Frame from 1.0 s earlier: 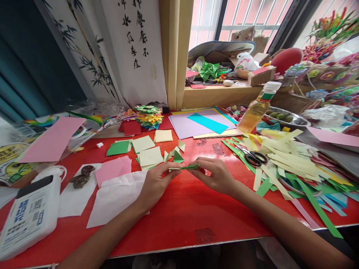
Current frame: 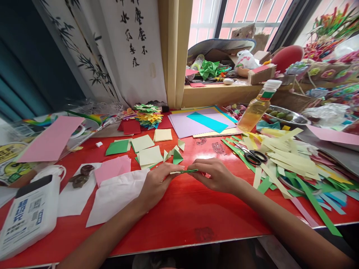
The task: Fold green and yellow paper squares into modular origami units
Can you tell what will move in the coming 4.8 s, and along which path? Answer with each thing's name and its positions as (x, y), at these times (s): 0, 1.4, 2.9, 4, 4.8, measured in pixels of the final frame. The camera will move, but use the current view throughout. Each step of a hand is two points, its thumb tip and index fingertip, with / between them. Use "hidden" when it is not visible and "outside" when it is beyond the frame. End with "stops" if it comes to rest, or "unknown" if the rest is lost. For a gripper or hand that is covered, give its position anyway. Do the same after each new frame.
right hand: (193, 173)/(187, 172) (195, 169)/(186, 170) (197, 171)/(189, 172) (191, 171)/(192, 179) (198, 173)/(191, 175)

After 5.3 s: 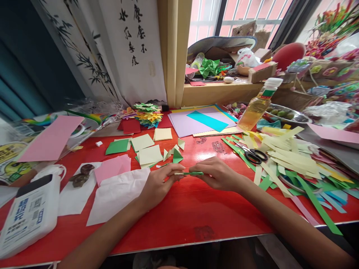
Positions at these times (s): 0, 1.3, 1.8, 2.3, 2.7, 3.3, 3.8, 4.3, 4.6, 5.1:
right hand: (196, 173)/(189, 175) (192, 172)/(194, 178) (192, 163)/(191, 168) (193, 166)/(189, 170) (192, 164)/(190, 170) (191, 172)/(189, 170) (188, 171)/(191, 173) (188, 176)/(188, 179) (186, 174)/(188, 179) (187, 170)/(193, 180)

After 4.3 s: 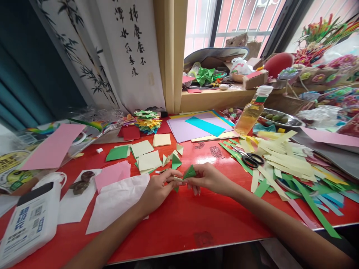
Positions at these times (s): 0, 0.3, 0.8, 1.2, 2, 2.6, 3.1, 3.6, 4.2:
left hand: (180, 181)/(183, 177) (181, 182)/(183, 178) (181, 181)/(183, 179) (181, 181)/(183, 179) (179, 183)/(183, 182) (180, 183)/(183, 182) (179, 178)/(179, 170) (178, 175)/(179, 170) (178, 174)/(179, 179)
right hand: (186, 181)/(186, 185) (185, 180)/(186, 185) (185, 176)/(192, 185) (183, 175)/(191, 186) (182, 179)/(186, 187) (183, 181)/(186, 186) (187, 175)/(192, 183) (185, 171)/(193, 186) (186, 169)/(189, 184)

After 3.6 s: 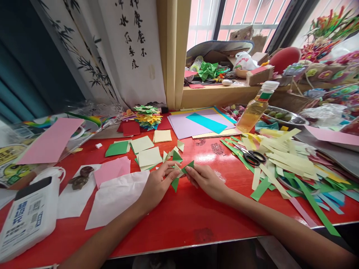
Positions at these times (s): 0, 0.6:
left hand: (179, 171)/(180, 166) (179, 170)/(180, 175)

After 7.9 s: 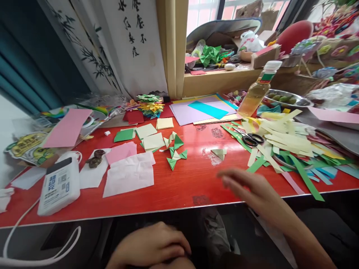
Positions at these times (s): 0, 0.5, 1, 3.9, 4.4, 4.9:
green and yellow origami assembly: (176, 157) (181, 150) (184, 152) (178, 157) stops
pale yellow folded triangle unit: (219, 153) (200, 142) (195, 137) (189, 140) (195, 141) (194, 140)
right hand: (223, 181)/(216, 181) (198, 143)/(205, 148) (193, 137)/(190, 136) (194, 143)/(187, 136) (196, 140)/(192, 132) (193, 141)/(195, 142)

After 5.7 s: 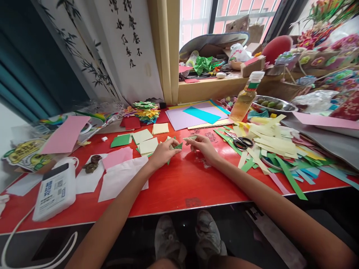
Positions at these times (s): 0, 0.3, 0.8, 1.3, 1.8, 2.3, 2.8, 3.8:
green and yellow origami assembly: (175, 149) (173, 147) (175, 146) (176, 145) (176, 145) (176, 144) (177, 145) (179, 156)
pale yellow folded triangle unit: (190, 140) (189, 140) (189, 140) (190, 140) (190, 141) (190, 141) (190, 141) (188, 150)
left hand: (181, 150)/(180, 147) (180, 144)/(179, 142) (180, 143)/(178, 141) (180, 144)/(177, 140) (180, 144)/(178, 140) (180, 143)/(178, 140) (182, 145)/(181, 143) (186, 152)/(185, 147)
right hand: (188, 140)/(187, 142) (188, 141)/(185, 144) (188, 142)/(186, 144) (188, 143)/(185, 143) (189, 143)/(185, 142) (189, 143)/(185, 143) (188, 144)/(185, 146) (185, 145)/(188, 158)

